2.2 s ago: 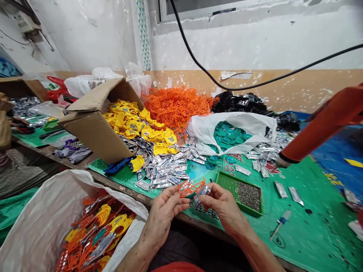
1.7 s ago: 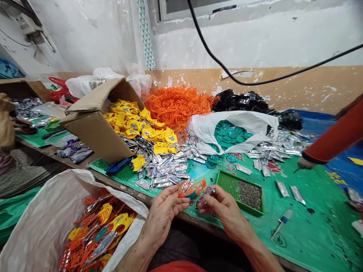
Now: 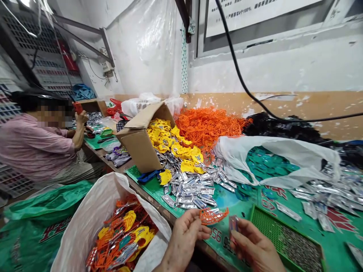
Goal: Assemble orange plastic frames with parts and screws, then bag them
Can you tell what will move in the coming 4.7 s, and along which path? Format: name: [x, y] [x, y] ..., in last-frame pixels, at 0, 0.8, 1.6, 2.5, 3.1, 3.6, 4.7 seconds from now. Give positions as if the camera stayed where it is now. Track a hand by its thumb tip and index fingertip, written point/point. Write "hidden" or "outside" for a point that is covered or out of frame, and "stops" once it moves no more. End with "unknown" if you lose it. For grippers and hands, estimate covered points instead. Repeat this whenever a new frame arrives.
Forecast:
orange plastic frame: [213, 217] [199, 212] [219, 232] [215, 215] [212, 204] [219, 215] [224, 211]
silver plastic side piece: [233, 228] [219, 214] [215, 217] [227, 185] hidden hidden hidden
left hand: [205, 215]/[206, 215] [189, 208]/[190, 209] [206, 217]/[209, 221] [201, 205]/[204, 210] [199, 196]/[203, 202] [205, 205]/[208, 209] [210, 190]/[219, 203]
right hand: [230, 229]/[229, 222] [214, 210]/[215, 209] [215, 219]/[211, 216] [231, 186]/[227, 187] [217, 168]/[217, 164] [215, 166]/[216, 162] [240, 225]/[230, 220]

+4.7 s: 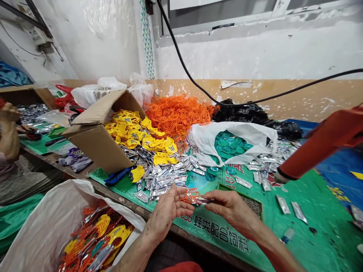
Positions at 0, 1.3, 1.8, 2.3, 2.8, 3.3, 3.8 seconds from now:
orange plastic frame: [192, 198] [200, 201] [202, 206] [201, 211] [206, 216] [204, 216] [209, 209]
silver plastic side piece: [202, 200] [203, 219] [203, 222] [199, 229] [202, 234] [204, 230] [206, 227]
left hand: [178, 182]/[188, 191] [195, 220]/[202, 213] [198, 223]/[202, 217] [195, 227]/[206, 228] [197, 233]/[207, 235] [200, 233]/[207, 238] [201, 230]/[208, 223]
right hand: [205, 207]/[197, 204] [214, 221]/[207, 212] [213, 225]/[211, 217] [214, 234]/[211, 227] [219, 238]/[213, 231] [220, 239]/[213, 237] [217, 235]/[210, 227]

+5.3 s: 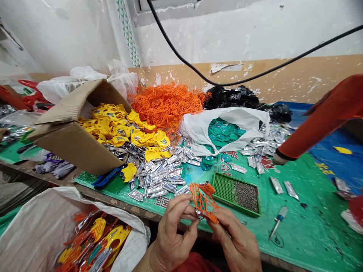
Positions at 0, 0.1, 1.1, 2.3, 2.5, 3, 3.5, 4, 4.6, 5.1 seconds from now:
orange plastic frame: [203, 202] [202, 201] [200, 207] [207, 213] [207, 211] [204, 208] [203, 212] [200, 223] [195, 226] [190, 221]
silver plastic side piece: [201, 215] [201, 212] [204, 221] hidden hidden hidden hidden [199, 237] [197, 230] [190, 214]
left hand: [191, 222]/[188, 204] [191, 218]/[189, 198] [197, 222]/[205, 219] [190, 239]/[201, 233] [190, 230]/[200, 230] [190, 226]/[198, 230] [194, 231]/[201, 234] [197, 238]/[202, 248] [198, 240]/[200, 244] [192, 223]/[196, 222]
right hand: [213, 224]/[207, 219] [210, 220]/[203, 216] [211, 225]/[205, 225] [221, 237]/[209, 227] [222, 236]/[209, 224] [218, 231]/[206, 221] [214, 234]/[204, 230] [203, 235]/[199, 244] [199, 223]/[196, 221] [242, 202]/[248, 185]

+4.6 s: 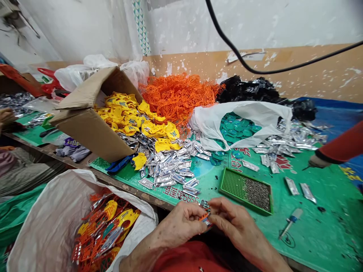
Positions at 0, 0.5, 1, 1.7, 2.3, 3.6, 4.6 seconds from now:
orange plastic frame: [204, 216] [200, 211] [205, 211] [202, 209] [213, 210] [217, 209] [218, 209]
silver plastic side piece: [206, 221] [200, 205] [204, 205] [203, 201] [212, 205] [216, 203] [218, 203]
orange electric screwdriver: [341, 147] [341, 147] outside [304, 145] [300, 147] [300, 149] [352, 163]
left hand: [208, 229]/[209, 233] [202, 213]/[206, 213] [207, 212]/[208, 214] [209, 205]/[211, 205] [214, 210]/[213, 213] [222, 206]/[218, 210] [223, 210]/[224, 206]
right hand: [209, 214]/[205, 212] [257, 199]/[269, 182] [339, 116]/[357, 108] [262, 150]/[267, 145] [259, 152]/[268, 143] [258, 154]/[266, 148] [278, 169]/[293, 147]

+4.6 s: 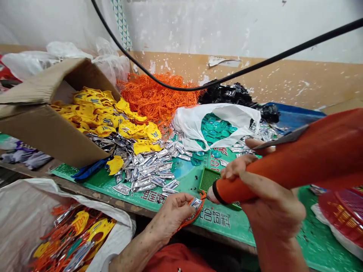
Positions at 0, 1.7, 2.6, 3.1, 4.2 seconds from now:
orange plastic frame: [195, 211] hidden [192, 201] [194, 202] [192, 200]
silver plastic side piece: [195, 204] hidden [188, 201] stops
orange electric screwdriver: [289, 164] [309, 146] [261, 152] [272, 150] [264, 178]
right hand: [241, 170]/[253, 148] [241, 155]/[250, 150] [228, 157]/[235, 154] [236, 155]/[241, 153] [233, 181]/[242, 150]

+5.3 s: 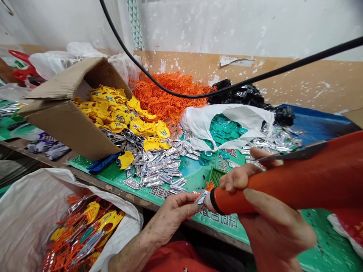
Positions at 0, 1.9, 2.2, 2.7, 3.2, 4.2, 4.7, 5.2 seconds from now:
orange plastic frame: [202, 199] [201, 205] [188, 207] [167, 195] [160, 202] [183, 219] [185, 216] [192, 217]
silver plastic side piece: [201, 198] [199, 200] [188, 198] [160, 205] [149, 212] [170, 216] hidden hidden
yellow plastic cover piece: [161, 144] [161, 144] [161, 144] [161, 144] [158, 144] [197, 201] [198, 204] [204, 208]
left hand: [202, 206]/[207, 202] [189, 201]/[186, 199] [183, 195]/[184, 192] [163, 183]/[168, 177] [158, 190]/[162, 181] [184, 186]/[190, 188] [196, 205]/[200, 190] [194, 222]/[214, 204]
right hand: [244, 186]/[259, 155] [230, 189]/[299, 170] [194, 208]/[189, 190] [173, 161]/[172, 162] [160, 148]/[162, 143] [191, 188]/[188, 191] [192, 190]/[193, 178] [197, 205]/[198, 193]

